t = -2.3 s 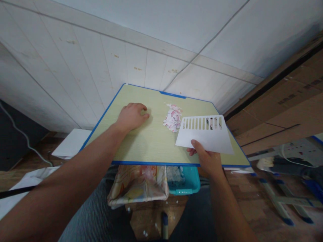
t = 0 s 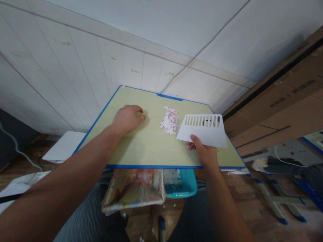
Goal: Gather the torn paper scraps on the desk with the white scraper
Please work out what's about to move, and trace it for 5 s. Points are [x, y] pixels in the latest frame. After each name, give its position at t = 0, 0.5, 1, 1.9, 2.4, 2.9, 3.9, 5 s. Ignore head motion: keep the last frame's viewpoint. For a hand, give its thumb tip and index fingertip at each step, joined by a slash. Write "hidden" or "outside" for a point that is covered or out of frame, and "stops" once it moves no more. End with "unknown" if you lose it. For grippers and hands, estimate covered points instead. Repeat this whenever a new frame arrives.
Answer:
white slotted plastic scraper: [203, 130] [203, 132] [195, 135] [189, 142] [186, 144] [183, 144] [216, 128] [209, 125]
right hand: [190, 134]/[191, 144] [190, 135]/[190, 145] [183, 142]/[184, 151] [175, 151]/[178, 163] [175, 154]/[177, 168] [172, 155]/[174, 169] [202, 128]/[204, 133] [197, 126]/[197, 128]

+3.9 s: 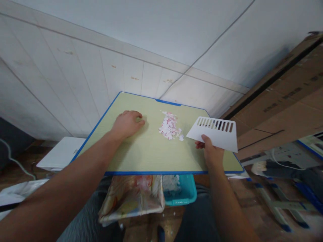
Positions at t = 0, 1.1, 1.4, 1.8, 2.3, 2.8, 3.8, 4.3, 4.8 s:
white slotted plastic scraper: [214, 132] [207, 129] [205, 128] [202, 134] [201, 142] [204, 141] [204, 127] stops
left hand: [143, 121]/[142, 119] [141, 120]/[139, 118] [141, 120]/[138, 118] [140, 119]/[136, 117] [140, 127]/[135, 118] stops
right hand: [201, 133]/[202, 138] [195, 131]/[196, 133] [195, 132]/[195, 133] [195, 140]/[197, 141] [196, 150]/[197, 151] [199, 149]/[200, 146] [194, 131]/[194, 132] stops

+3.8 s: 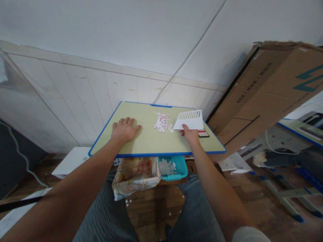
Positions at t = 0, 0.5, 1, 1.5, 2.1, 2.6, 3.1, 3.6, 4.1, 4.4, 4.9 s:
white slotted plastic scraper: [189, 120] [191, 121] [191, 121] [189, 121] [195, 124] [193, 129] [191, 131] [188, 133] [188, 133] [191, 131] [187, 116]
right hand: [182, 125]/[183, 125] [184, 125]/[183, 126] [183, 124]/[183, 126] [183, 125]/[183, 127] [187, 128]/[188, 131] [185, 134]/[188, 138] [184, 137]/[186, 139] [182, 138]/[186, 142] [183, 139]/[186, 142] [185, 135]/[187, 138] [180, 119]/[181, 119]

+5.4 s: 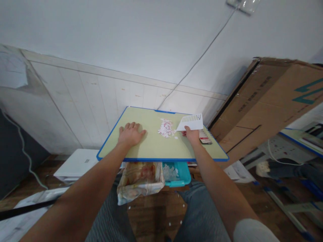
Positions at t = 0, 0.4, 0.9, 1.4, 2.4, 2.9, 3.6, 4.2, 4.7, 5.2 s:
white slotted plastic scraper: [191, 123] [198, 128] [196, 134] [195, 134] [196, 134] [190, 137] [187, 139] [197, 132] [196, 130] [194, 130]
right hand: [183, 126]/[184, 126] [190, 132]/[190, 132] [189, 138]/[190, 141] [188, 138]/[190, 141] [189, 139]/[191, 143] [187, 143]/[189, 143] [185, 144]/[187, 143] [189, 135]/[189, 137] [188, 135]/[188, 134] [186, 134]/[187, 134]

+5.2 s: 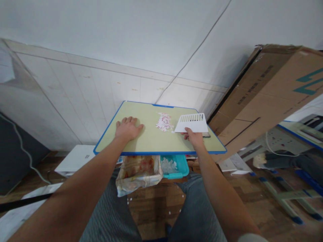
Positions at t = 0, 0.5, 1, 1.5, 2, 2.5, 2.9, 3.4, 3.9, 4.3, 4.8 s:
white slotted plastic scraper: [192, 124] [190, 123] [191, 123] [193, 124] [190, 125] [187, 129] [187, 130] [188, 129] [191, 124] [188, 122] [188, 123]
right hand: [184, 127]/[185, 128] [182, 128]/[184, 130] [183, 128]/[185, 130] [185, 130]/[186, 131] [184, 131]/[186, 133] [183, 135]/[185, 137] [185, 136]/[187, 136] [184, 135]/[186, 135] [182, 129]/[184, 130] [180, 126]/[182, 128] [179, 128]/[182, 131]

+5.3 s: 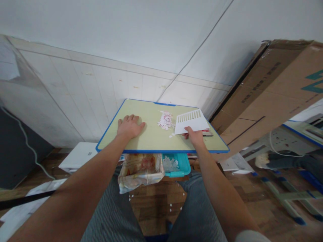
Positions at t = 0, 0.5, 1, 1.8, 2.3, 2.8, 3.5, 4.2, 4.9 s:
white slotted plastic scraper: [191, 122] [187, 125] [187, 129] [189, 125] [187, 127] [185, 129] [187, 128] [190, 124] [193, 127]
right hand: [184, 127]/[187, 129] [183, 132]/[185, 133] [183, 135]/[186, 135] [181, 129]/[184, 135] unknown

